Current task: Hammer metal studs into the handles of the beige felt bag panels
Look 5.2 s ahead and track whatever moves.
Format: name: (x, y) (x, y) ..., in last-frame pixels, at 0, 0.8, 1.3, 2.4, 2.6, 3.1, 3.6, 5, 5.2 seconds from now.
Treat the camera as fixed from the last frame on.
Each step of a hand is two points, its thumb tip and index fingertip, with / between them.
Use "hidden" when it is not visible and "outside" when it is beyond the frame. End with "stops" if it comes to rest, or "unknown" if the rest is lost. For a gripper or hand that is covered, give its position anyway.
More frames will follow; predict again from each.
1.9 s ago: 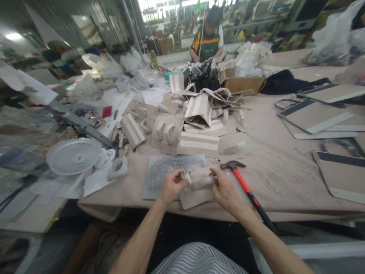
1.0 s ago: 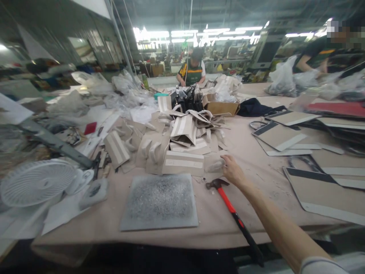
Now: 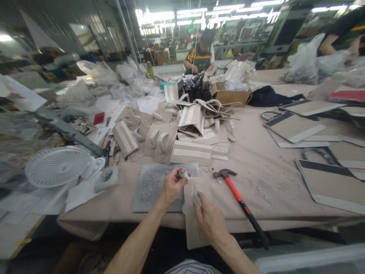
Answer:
claw hammer with red and black handle: (237, 196) (235, 191) (233, 171) (236, 196) (236, 196) (236, 196) (230, 187) (212, 178) (228, 159)
metal stud punch wrapped in white tape: (184, 174) (194, 177) (197, 181) (196, 181) (191, 174) (188, 172) (190, 175) (194, 178) (194, 178)
left hand: (189, 179)/(185, 172) (197, 182)/(196, 176) (198, 185)/(201, 181) (200, 187)/(200, 182) (195, 176)/(192, 173) (194, 175)/(191, 170) (195, 178)/(193, 175) (194, 183)/(197, 182) (195, 183)/(197, 182)
right hand: (196, 204)/(197, 194) (236, 198)/(239, 199) (228, 187)/(231, 193) (220, 198)/(213, 187) (202, 212)/(196, 206) (194, 203)/(198, 193) (225, 189)/(229, 183) (218, 184)/(221, 191) (228, 171)/(232, 179)

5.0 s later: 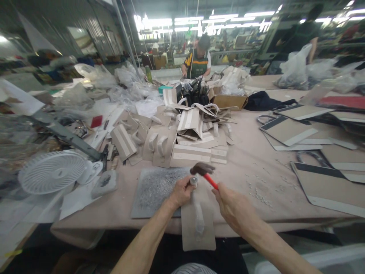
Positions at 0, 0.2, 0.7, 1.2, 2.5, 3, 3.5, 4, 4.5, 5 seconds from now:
claw hammer with red and black handle: (212, 182) (228, 163) (223, 186) (237, 197) stops
metal stud punch wrapped in white tape: (193, 182) (194, 182) (193, 183) (191, 180) (71, 265) (123, 224) (155, 198) (170, 186) (164, 185) (170, 184)
beige felt panel with handle: (197, 215) (197, 215) (197, 215) (197, 210) (97, 244) hidden hidden hidden hidden hidden
beige felt panel with handle: (190, 156) (190, 156) (190, 156) (190, 156) hidden hidden (192, 156) (188, 156) (193, 206) (196, 217)
left hand: (194, 186)/(197, 185) (194, 187)/(197, 186) (195, 188)/(197, 184) (196, 184)/(193, 179) (74, 264)/(79, 258) unknown
right hand: (218, 188)/(222, 195) (229, 175)/(233, 183) (225, 194)/(228, 198) (198, 222)/(191, 218) (192, 183)/(194, 177) unknown

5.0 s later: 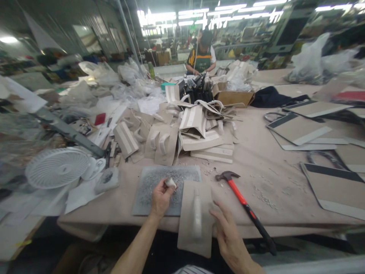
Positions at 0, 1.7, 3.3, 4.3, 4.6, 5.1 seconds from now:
claw hammer with red and black handle: (242, 199) (242, 199) (238, 194) (303, 161) (225, 187) (241, 199)
metal stud punch wrapped in white tape: (171, 183) (103, 205) (193, 180) (196, 183) (197, 183) (194, 182)
beige felt panel with handle: (196, 218) (248, 184) (197, 215) stops
left hand: (175, 185)/(172, 181) (109, 203)/(106, 200) (196, 184)/(197, 180) (196, 188)/(199, 183) (196, 188)/(200, 184) (199, 187)/(198, 181)
right hand: (220, 227)/(209, 216) (252, 173)/(252, 169) (240, 201)/(242, 201) (262, 181)/(259, 185) (228, 198)/(231, 203) (200, 220)/(193, 215)

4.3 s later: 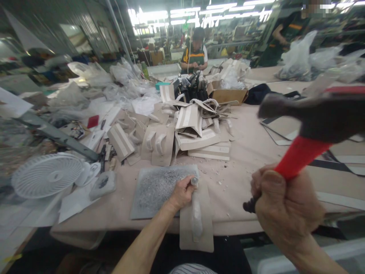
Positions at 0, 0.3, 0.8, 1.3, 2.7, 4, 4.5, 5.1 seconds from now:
claw hammer with red and black handle: (297, 156) (223, 185) (238, 196) (238, 196) (238, 180) (224, 188) (228, 193) (228, 193)
metal stud punch wrapped in white tape: (194, 183) (194, 182) (191, 181) (184, 171) (190, 183) (193, 185) (191, 184) (171, 182)
beige felt panel with handle: (196, 215) (196, 215) (196, 214) (202, 214) (196, 216) (196, 216) (195, 214) (191, 196)
left hand: (194, 187)/(197, 182) (194, 187)/(198, 183) (197, 186)/(196, 180) (189, 173)/(185, 167) (192, 187)/(194, 184) (194, 190)/(197, 188) (194, 186)/(194, 182) (177, 184)/(175, 182)
right hand: (258, 177)/(256, 181) (226, 195)/(229, 200) (199, 219)/(192, 214) (197, 202)/(198, 191) (231, 188)/(235, 198) (228, 198)/(232, 203) (197, 223)/(191, 220) (205, 190)/(199, 183)

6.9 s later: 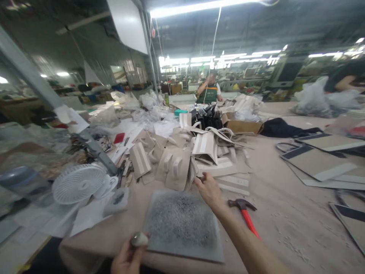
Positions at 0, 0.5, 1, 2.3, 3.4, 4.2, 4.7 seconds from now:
claw hammer with red and black handle: (250, 223) (250, 223) (250, 223) (250, 223) (255, 234) (258, 214) (246, 227)
metal stud punch wrapped in white tape: hidden (171, 220) (169, 218) (200, 207) (202, 208) (206, 213) (206, 213)
beige felt panel with handle: (193, 174) (202, 189) (212, 226) (209, 255) stops
right hand: (197, 178)/(200, 175) (214, 190)/(215, 201) (231, 271)/(222, 264) (209, 255)/(208, 234) (255, 244)/(255, 244) (259, 228)/(264, 238) (252, 245)/(257, 253)

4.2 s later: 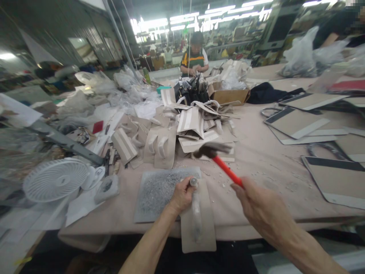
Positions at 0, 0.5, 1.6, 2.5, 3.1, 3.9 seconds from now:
claw hammer with red and black handle: (233, 176) (228, 188) (239, 201) (236, 195) (227, 192) (236, 190)
metal stud punch wrapped in white tape: (193, 183) (194, 183) (185, 175) (194, 182) (197, 184) (198, 187)
left hand: (195, 187)/(198, 183) (194, 188)/(197, 184) (190, 177)/(186, 172) (197, 185)/(197, 181) (198, 189)/(201, 187) (200, 190)/(202, 190)
right hand: (235, 187)/(240, 195) (233, 201)/(238, 206) (196, 205)/(201, 195) (239, 202)/(242, 206) (231, 201)/(236, 209) (242, 200)/(244, 203)

